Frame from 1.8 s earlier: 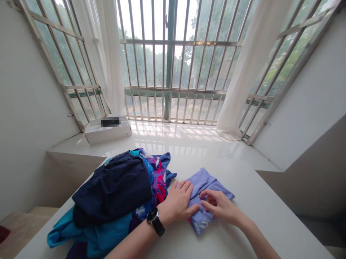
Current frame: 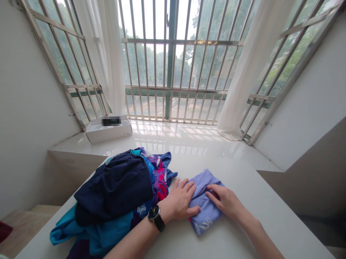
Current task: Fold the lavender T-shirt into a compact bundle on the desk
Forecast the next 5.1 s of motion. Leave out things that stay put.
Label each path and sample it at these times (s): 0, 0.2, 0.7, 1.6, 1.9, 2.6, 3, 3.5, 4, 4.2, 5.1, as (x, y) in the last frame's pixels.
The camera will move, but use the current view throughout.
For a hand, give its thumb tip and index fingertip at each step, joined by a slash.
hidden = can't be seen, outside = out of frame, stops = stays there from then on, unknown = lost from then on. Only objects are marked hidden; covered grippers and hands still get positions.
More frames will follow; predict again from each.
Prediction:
lavender T-shirt: (203, 198) (203, 198) (203, 198) (199, 193) stops
left hand: (202, 211)/(199, 187) (202, 211)/(199, 187) (201, 211)/(199, 187) (185, 194)/(191, 185) (185, 193)/(193, 186) (185, 190)/(192, 186) (186, 190)/(194, 189) (187, 193)/(197, 188) (188, 195)/(198, 187) (188, 195)/(198, 187) (188, 193)/(193, 186)
right hand: (208, 192)/(205, 191) (207, 192)/(205, 191) (208, 192)/(206, 192) (209, 191)/(212, 195) (210, 192)/(214, 194) (228, 180)/(226, 183) (216, 187)/(214, 186) (211, 179)/(210, 179) (208, 178)/(208, 179) (208, 179)/(208, 181) (213, 183)/(215, 187)

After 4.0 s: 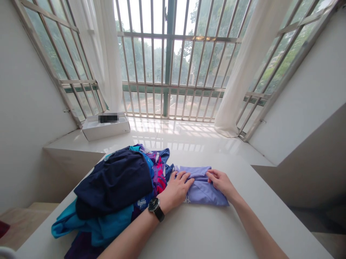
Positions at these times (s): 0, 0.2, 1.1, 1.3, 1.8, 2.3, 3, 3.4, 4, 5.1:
left hand: (186, 189)/(195, 180) (186, 188)/(195, 181) (186, 187)/(191, 180) (186, 187)/(190, 180) (186, 184)/(189, 182) (186, 185)/(190, 179) (187, 183)/(187, 183) (189, 179)/(186, 177) (192, 186)/(193, 174) (191, 186)/(187, 171)
right hand: (205, 172)/(205, 173) (205, 173)/(205, 175) (210, 177)/(212, 180) (211, 178)/(212, 181) (211, 181)/(212, 184) (211, 182)/(213, 186) (195, 185)/(197, 173) (195, 185)/(199, 172) (193, 179)/(194, 169) (197, 181)/(206, 170)

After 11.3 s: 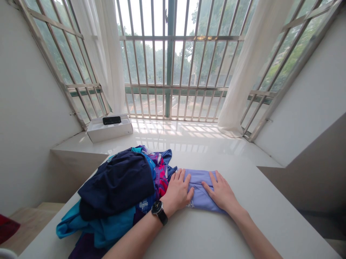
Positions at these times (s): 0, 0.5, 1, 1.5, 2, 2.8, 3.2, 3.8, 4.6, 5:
lavender T-shirt: (199, 190) (199, 190) (200, 191) (200, 191) (202, 191) (203, 186) (203, 186) (203, 186) (202, 184) (203, 182)
left hand: (194, 188)/(191, 175) (194, 189)/(191, 175) (192, 187)/(191, 178) (192, 188)/(190, 183) (194, 191)/(187, 188) (203, 213)/(200, 198) (203, 211)/(201, 197) (203, 211)/(200, 196) (202, 209)/(201, 196) (200, 203)/(200, 192)

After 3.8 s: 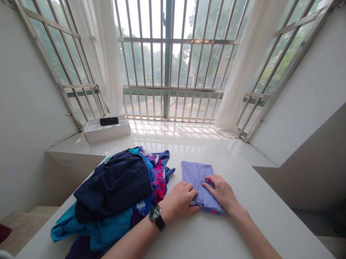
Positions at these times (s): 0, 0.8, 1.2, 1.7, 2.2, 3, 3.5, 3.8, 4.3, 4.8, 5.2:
lavender T-shirt: (200, 186) (199, 184) (200, 182) (197, 180) (194, 179) (193, 177) (193, 178) (193, 177) (194, 177) (193, 178) (197, 185)
left hand: (200, 211)/(197, 197) (199, 209)/(197, 196) (197, 203)/(197, 192) (194, 202)/(196, 191) (189, 197)/(194, 189) (186, 190)/(191, 186) (191, 190)/(191, 188) (193, 195)/(198, 184) (195, 196)/(197, 187) (191, 200)/(199, 188) (190, 196)/(195, 196)
right hand: (204, 182)/(205, 181) (203, 181)/(204, 180) (208, 177)/(207, 177) (202, 186)/(202, 178) (197, 202)/(198, 179) (200, 199)/(197, 179) (198, 195)/(196, 179) (198, 196)/(195, 183) (198, 195)/(200, 195) (198, 198)/(199, 202) (195, 208)/(192, 209)

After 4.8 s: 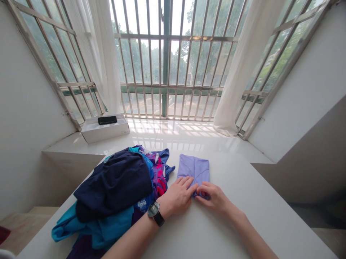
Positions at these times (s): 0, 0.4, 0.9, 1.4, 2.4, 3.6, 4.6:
lavender T-shirt: (194, 176) (197, 182) (201, 191) (197, 190) stops
left hand: (191, 197)/(199, 185) (191, 193)/(196, 193) (200, 205)/(202, 193) (189, 188)/(190, 188) (190, 189)/(185, 185) (186, 183)/(186, 182) (193, 193)/(195, 179)
right hand: (198, 195)/(200, 198) (196, 205)/(192, 206) (209, 177)/(206, 176) (201, 187)/(201, 174) (201, 185)/(202, 174) (203, 184)/(202, 175) (198, 182)/(198, 171)

